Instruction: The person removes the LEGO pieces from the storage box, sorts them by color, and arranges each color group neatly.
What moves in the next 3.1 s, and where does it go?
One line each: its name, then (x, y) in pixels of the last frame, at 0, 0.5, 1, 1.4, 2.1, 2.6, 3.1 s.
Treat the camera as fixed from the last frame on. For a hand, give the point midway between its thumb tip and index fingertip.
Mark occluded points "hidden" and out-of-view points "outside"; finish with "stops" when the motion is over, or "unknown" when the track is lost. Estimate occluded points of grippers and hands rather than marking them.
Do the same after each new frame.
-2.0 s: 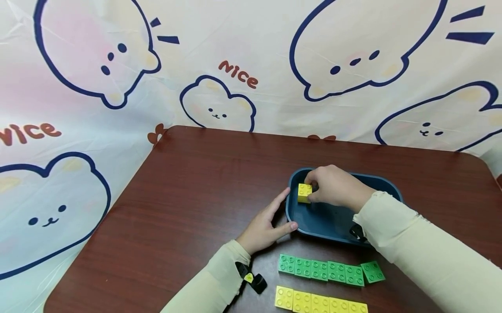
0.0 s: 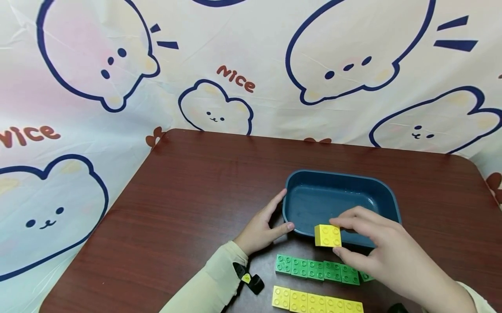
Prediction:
yellow square LEGO brick: (328, 236) (342, 255) (362, 276) (375, 293) (378, 307) (373, 309) (372, 309)
right hand: (325, 239) (340, 258) (360, 279) (373, 294) (380, 308) (372, 309) (369, 310)

